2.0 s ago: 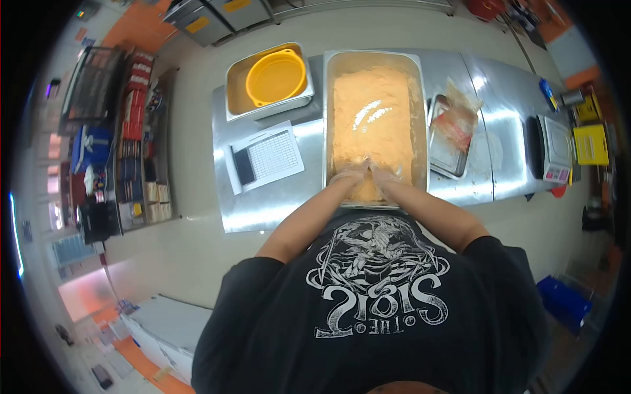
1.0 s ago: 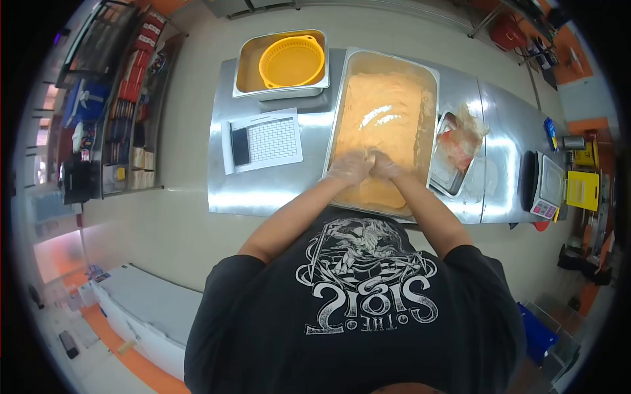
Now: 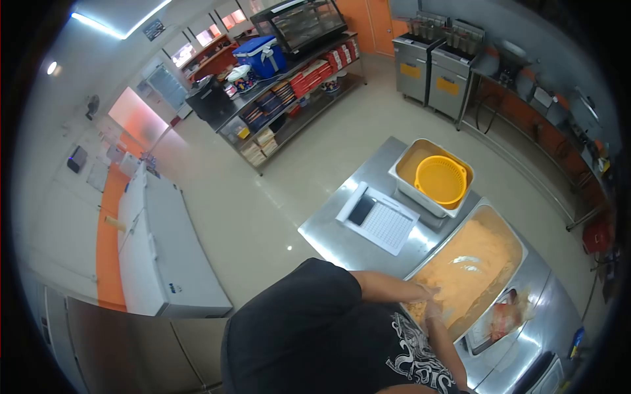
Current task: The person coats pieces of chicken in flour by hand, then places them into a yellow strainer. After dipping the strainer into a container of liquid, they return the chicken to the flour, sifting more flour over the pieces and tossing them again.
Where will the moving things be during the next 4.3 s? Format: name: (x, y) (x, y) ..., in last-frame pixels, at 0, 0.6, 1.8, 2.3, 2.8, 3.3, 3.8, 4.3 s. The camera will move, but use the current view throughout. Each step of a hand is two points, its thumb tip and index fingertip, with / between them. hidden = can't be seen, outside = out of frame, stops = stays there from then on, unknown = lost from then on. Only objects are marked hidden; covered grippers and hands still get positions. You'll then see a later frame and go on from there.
bunch of chicken pieces: (432, 298) (438, 295) (428, 306) (436, 300) (439, 301) (425, 305) (435, 302) (445, 286)
left hand: (443, 295)/(433, 292) (445, 295)/(435, 291) (441, 304)/(428, 296) (453, 282)/(438, 287) (446, 299)/(442, 285) (447, 295)/(435, 297) (454, 289)/(442, 291) (452, 294)/(442, 284)
right hand: (429, 294)/(430, 300) (440, 298)/(448, 290) (432, 300)/(430, 305) (446, 288)/(448, 292) (441, 305)/(444, 304) (431, 296)/(430, 301) (446, 285)/(449, 289) (436, 293)/(444, 285)

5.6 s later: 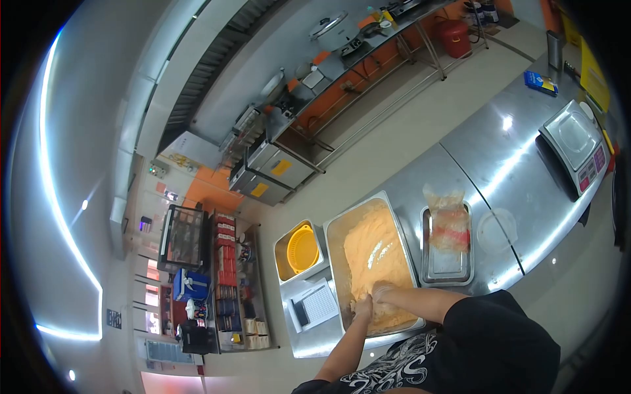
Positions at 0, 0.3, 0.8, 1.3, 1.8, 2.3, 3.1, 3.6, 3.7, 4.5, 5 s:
bunch of chicken pieces: (371, 298) (366, 302) (374, 301) (386, 314) (394, 303) (376, 304) (390, 305) (391, 305) (388, 311) (384, 303) (372, 304)
left hand: (370, 293)/(366, 300) (374, 305)/(362, 306) (372, 299)/(368, 302) (374, 300)/(373, 305) (381, 288)/(388, 296) (371, 311)/(367, 309) (385, 294)/(392, 296) (379, 291)/(379, 295) (378, 301)/(376, 302) (372, 312)/(372, 306) (365, 303)/(362, 300)
right hand: (371, 298)/(377, 292) (368, 288)/(375, 279) (376, 294)/(378, 291) (393, 298)/(398, 292) (389, 288)/(408, 294) (376, 283)/(388, 270) (380, 292)/(397, 296) (387, 289)/(402, 291) (387, 295)/(401, 294) (392, 315)/(403, 308) (373, 306)/(380, 302)

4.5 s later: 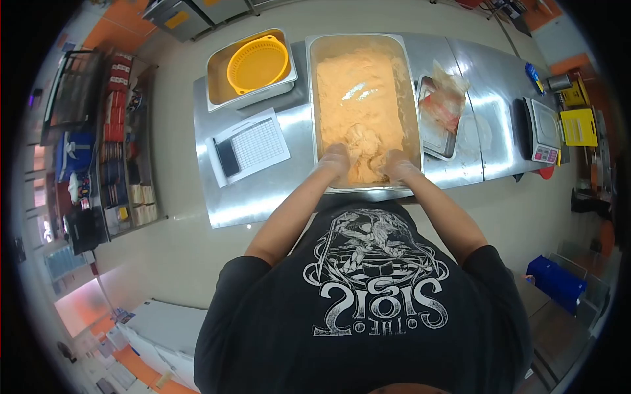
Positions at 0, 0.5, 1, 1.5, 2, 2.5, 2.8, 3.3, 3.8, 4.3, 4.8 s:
bunch of chicken pieces: (365, 153) (369, 147) (366, 156) (358, 141) (364, 145) (355, 154) (357, 152) (360, 147) (359, 146) (363, 121) (361, 124)
left hand: (346, 160)/(343, 154) (364, 142)/(354, 140) (351, 168)/(343, 160) (359, 135)/(354, 138) (352, 128)/(336, 133) (348, 156)/(341, 143) (352, 157)/(343, 145) (337, 155)/(337, 144) (340, 144)/(343, 139) (350, 122)/(336, 121) (360, 130)/(347, 126)
right hand: (377, 168)/(388, 163) (370, 149)/(375, 147) (386, 159)/(390, 154) (364, 127)/(366, 141) (367, 126)/(376, 128) (367, 157)/(367, 145) (364, 163)/(364, 150) (375, 146)/(382, 140) (382, 146)/(382, 142) (373, 124)/(377, 119) (374, 122)/(379, 116)

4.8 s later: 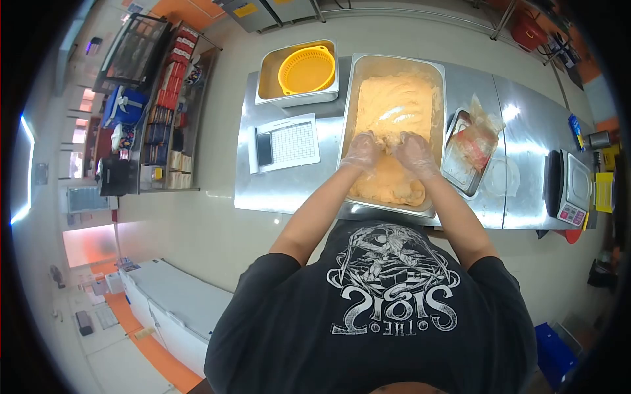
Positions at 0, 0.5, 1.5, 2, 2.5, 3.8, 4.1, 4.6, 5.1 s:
bunch of chicken pieces: (386, 144) (380, 136) (317, 80) (313, 77) stops
handful of floured chicken pieces: hidden hidden hidden hidden hidden (393, 140) (360, 107) (300, 63) hidden
left hand: (384, 150)/(373, 143) (370, 136)/(361, 132) (312, 80)/(305, 75) (372, 185)/(365, 182) (365, 189)/(364, 187) (385, 135)/(376, 133) (353, 100)/(346, 101) (290, 68)/(287, 68) (277, 98)/(274, 102)
right hand: (397, 144)/(404, 139) (378, 129)/(389, 130) (334, 71)/(339, 77) (412, 189)/(416, 188) (408, 190)/(410, 187) (392, 141)/(400, 143) (359, 100)/(367, 104) (304, 58)/(309, 55) (317, 77)/(321, 76)

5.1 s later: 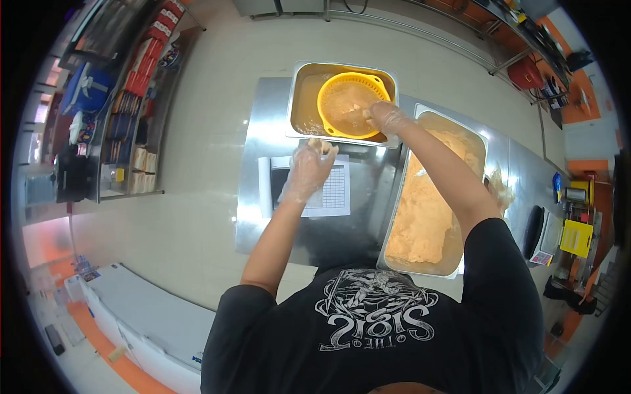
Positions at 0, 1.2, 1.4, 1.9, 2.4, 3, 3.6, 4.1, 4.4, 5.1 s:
yellow plastic strainer: (353, 104) (354, 107) (355, 107) (355, 104) (356, 100) (352, 102) (354, 104) (356, 106) (355, 106) (367, 123)
left hand: (336, 150)/(328, 150) (332, 121)/(318, 120) (335, 124)/(321, 126) (334, 119)/(324, 121) (330, 118)/(328, 118) (326, 119)/(322, 118) (328, 118)/(322, 118) (328, 119)/(325, 119) (328, 115)/(321, 117) (340, 268)/(333, 265)
right hand: (370, 119)/(372, 118) (436, 247)/(437, 241) (438, 251)/(438, 245) (437, 253)/(438, 249) (437, 249)/(438, 248) (419, 195)/(411, 187) (410, 156)/(410, 153) (415, 225)/(412, 218) (428, 201)/(428, 194) (399, 198)/(397, 184)

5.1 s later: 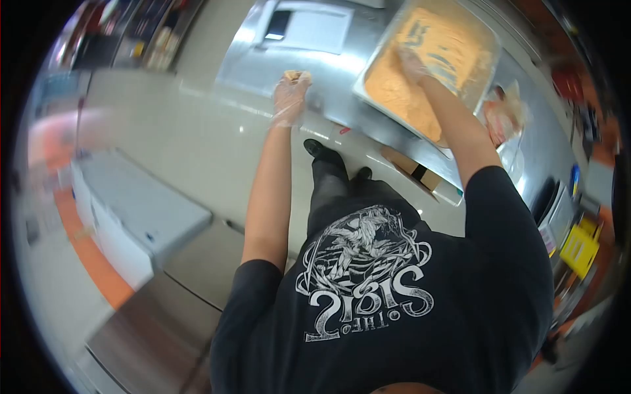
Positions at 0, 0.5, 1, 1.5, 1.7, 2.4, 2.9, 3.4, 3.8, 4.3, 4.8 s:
left hand: (308, 74)/(303, 77) (300, 147)/(300, 152) (262, 205)/(263, 207) (257, 238)/(255, 239) (249, 180)/(248, 178) outside outside outside outside stops
right hand: (397, 51)/(399, 47) (390, 73)/(397, 70) (465, 30)/(470, 36) (399, 47)/(402, 49) (397, 72)/(398, 72) (451, 81)/(455, 87) (434, 101)/(436, 100) (429, 102)/(433, 104) (429, 102)/(434, 106) (429, 103)/(433, 111) (402, 68)/(418, 75)

